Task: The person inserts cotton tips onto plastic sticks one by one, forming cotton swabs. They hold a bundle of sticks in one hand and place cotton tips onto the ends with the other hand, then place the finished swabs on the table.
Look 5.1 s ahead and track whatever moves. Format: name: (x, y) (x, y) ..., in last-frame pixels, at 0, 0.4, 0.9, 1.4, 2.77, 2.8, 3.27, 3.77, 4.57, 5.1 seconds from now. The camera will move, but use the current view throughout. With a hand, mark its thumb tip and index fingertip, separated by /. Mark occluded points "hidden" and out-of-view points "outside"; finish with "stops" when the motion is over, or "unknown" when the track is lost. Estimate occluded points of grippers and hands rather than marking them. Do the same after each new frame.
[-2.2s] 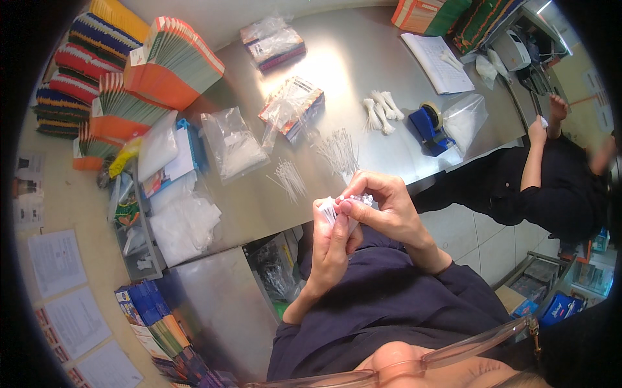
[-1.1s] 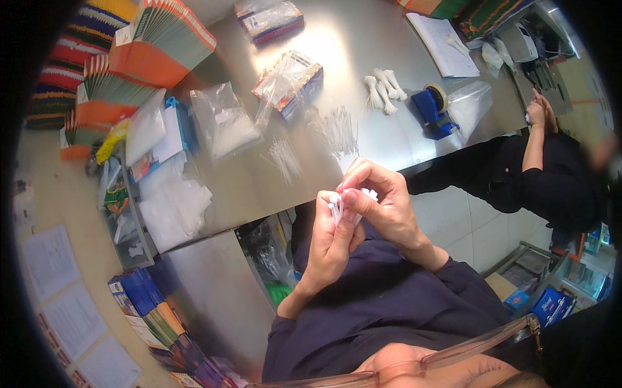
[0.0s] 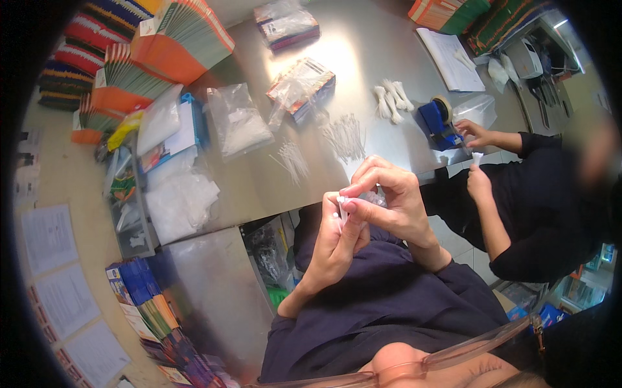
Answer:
clear plastic bag of white sticks: (239, 121) (239, 121) (239, 121) (239, 121) (258, 138) (258, 139) (249, 134) (249, 129) (242, 118) (210, 126)
bunch of white tipped sticks: (373, 197) (371, 198) (370, 192) (368, 185) hidden hidden hidden hidden hidden hidden
left hand: (357, 210)/(357, 206) (350, 207)/(351, 207) (353, 201)/(355, 193) (354, 198)/(357, 190) (322, 171)/(306, 168) (322, 171)/(306, 168) (302, 170)/(283, 170) (277, 164)/(260, 165) (246, 141)/(231, 130) (218, 148)/(227, 145)
right hand: (348, 208)/(349, 196) (352, 200)/(350, 190) (346, 200)/(349, 191) (343, 189)/(337, 179) (263, 124)/(262, 122) (262, 124)/(261, 122) (251, 104)/(251, 104) (327, 166)/(331, 166) (275, 157)/(275, 149) (213, 116)/(211, 117)

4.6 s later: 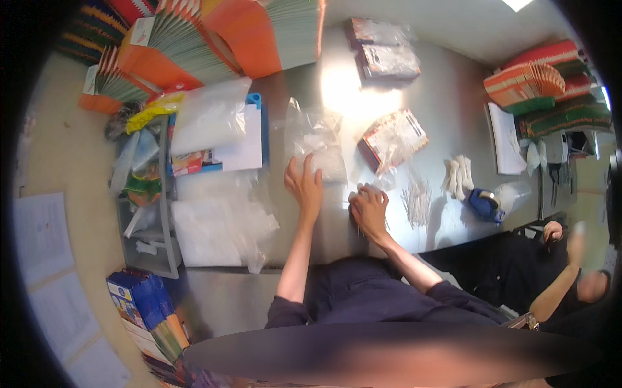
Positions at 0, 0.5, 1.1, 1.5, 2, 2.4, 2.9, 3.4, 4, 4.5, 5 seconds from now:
clear plastic bag of white sticks: (316, 145) (291, 151) (383, 164) (379, 154) (364, 134) (346, 130) (341, 121) (310, 124) stops
thick bundle of white sticks: hidden hidden hidden hidden hidden hidden hidden (376, 147) (389, 210) (418, 241) (424, 265)
left hand: (318, 175)/(305, 159) (289, 179)/(292, 171) (336, 181)/(355, 158) (337, 168)/(356, 150) (327, 147)/(343, 135) (313, 142)/(327, 126) (311, 138)/(310, 129) (344, 164)/(319, 159) (392, 239)/(380, 203) (414, 261)/(409, 235) (428, 276)/(429, 269)
right hand: (349, 204)/(352, 196) (325, 159)/(319, 158) (384, 200)/(362, 155) (367, 176)/(362, 149) (350, 143)/(350, 130) (342, 108)/(341, 117) (342, 111)/(354, 107) (364, 124)/(365, 139) (384, 218)/(371, 211) (413, 248)/(399, 245) (450, 259)/(443, 242)

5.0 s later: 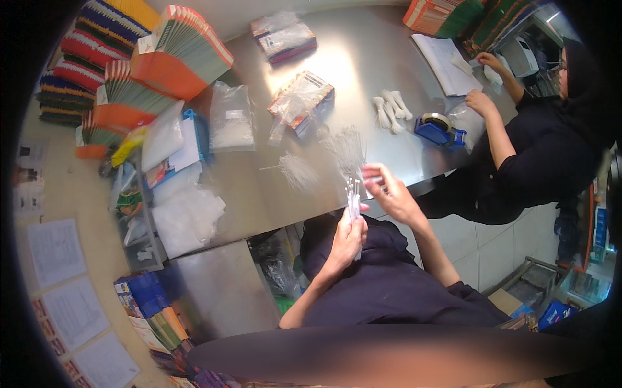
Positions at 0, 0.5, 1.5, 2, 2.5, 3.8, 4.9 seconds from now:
thick bundle of white sticks: (354, 207) (372, 262) (376, 226) (384, 254) (358, 217) (354, 238) (360, 231)
left hand: (363, 218)/(364, 210) (382, 238)/(384, 242) (374, 240)/(375, 201) (396, 248)/(397, 251) (374, 223)/(382, 222) (372, 239)/(382, 235) (381, 228)/(387, 231)
right hand: (361, 186)/(364, 175) (359, 234)/(349, 238) (385, 246)/(383, 242) (370, 242)/(366, 243) (386, 217)/(379, 199) (390, 234)/(384, 223) (399, 223)/(392, 212)

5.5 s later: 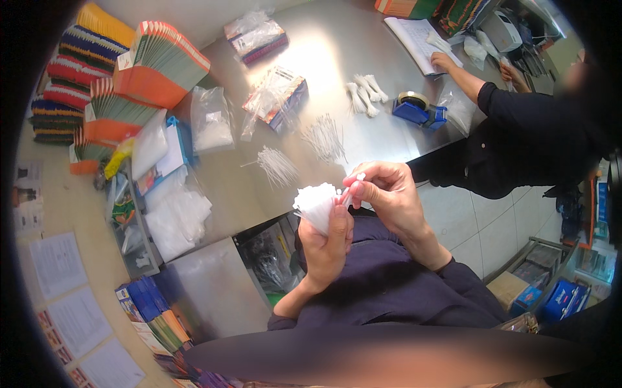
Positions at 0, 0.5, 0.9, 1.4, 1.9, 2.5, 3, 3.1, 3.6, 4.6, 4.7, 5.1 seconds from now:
thick bundle of white sticks: (317, 206) (268, 207) (209, 209) (249, 189) (278, 204) (291, 210) (295, 212) (299, 213) (302, 219) (245, 224) (248, 226) (252, 203)
left hand: (339, 203)/(345, 200) (284, 205)/(290, 201) (215, 208)/(230, 197) (260, 189)/(272, 181) (294, 205)/(306, 198) (309, 211)/(321, 204) (314, 213)/(327, 211) (318, 214)/(329, 211) (322, 217)/(332, 216) (239, 231)/(268, 214) (236, 231)/(272, 219) (255, 208)/(271, 204)
right hand: (355, 186)/(345, 181) (337, 105)/(327, 106) (282, 161)/(288, 155) (263, 177)/(257, 167) (303, 186)/(299, 177) (314, 188)/(308, 183) (327, 194)/(319, 185) (328, 197)/(319, 186) (326, 207)/(320, 195) (291, 159)/(298, 157) (283, 162)/(291, 156) (291, 149)/(288, 147)

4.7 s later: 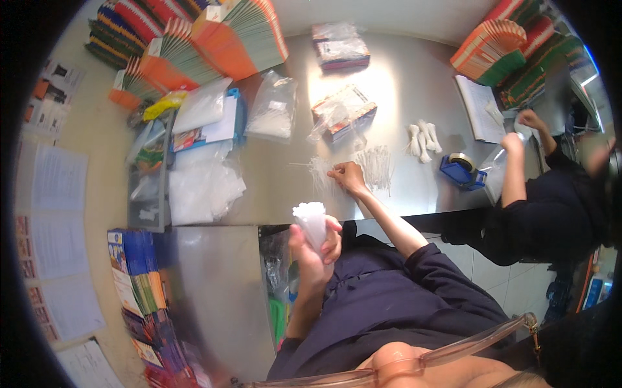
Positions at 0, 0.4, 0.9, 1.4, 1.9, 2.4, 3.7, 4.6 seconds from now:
thick bundle of white sticks: (311, 222) (318, 202) (301, 210) (351, 217) (356, 218) (355, 225) (317, 206) (309, 194)
left hand: (299, 224)/(334, 224) (320, 208)/(335, 209) (312, 215)/(321, 208) (370, 221)/(373, 220) (376, 222)/(375, 224) (375, 228)/(377, 232) (333, 208)/(340, 220) (314, 198)/(326, 202)
right hand: (330, 173)/(338, 171) (343, 165)/(340, 162) (331, 176)/(329, 161) (387, 205)/(381, 201) (394, 203)/(389, 195) (389, 215)/(388, 206) (340, 176)/(334, 177) (328, 179)/(323, 169)

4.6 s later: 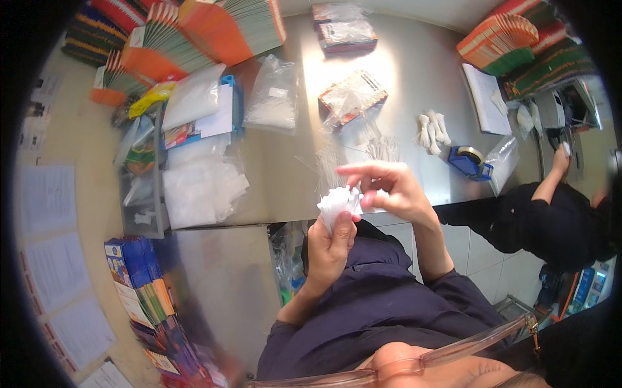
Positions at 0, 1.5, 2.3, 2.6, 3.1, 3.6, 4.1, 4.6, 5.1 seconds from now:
thick bundle of white sticks: (336, 207) (393, 242) (359, 231) (302, 236) (317, 225) (348, 232) (387, 236) stops
left hand: (345, 212)/(353, 212) (407, 252)/(408, 241) (373, 237)/(375, 233) (315, 237)/(326, 231) (328, 230)/(334, 216) (359, 238)/(357, 229) (399, 243)/(399, 238) (399, 247)/(407, 248) (400, 248)/(404, 244)
right hand: (357, 189)/(347, 176) (426, 243)/(424, 231) (406, 167)/(397, 169) (348, 160)/(352, 162) (349, 150)/(346, 146) (380, 194)/(369, 180) (418, 227)/(418, 217) (424, 229)/(418, 218) (417, 238)/(416, 230)

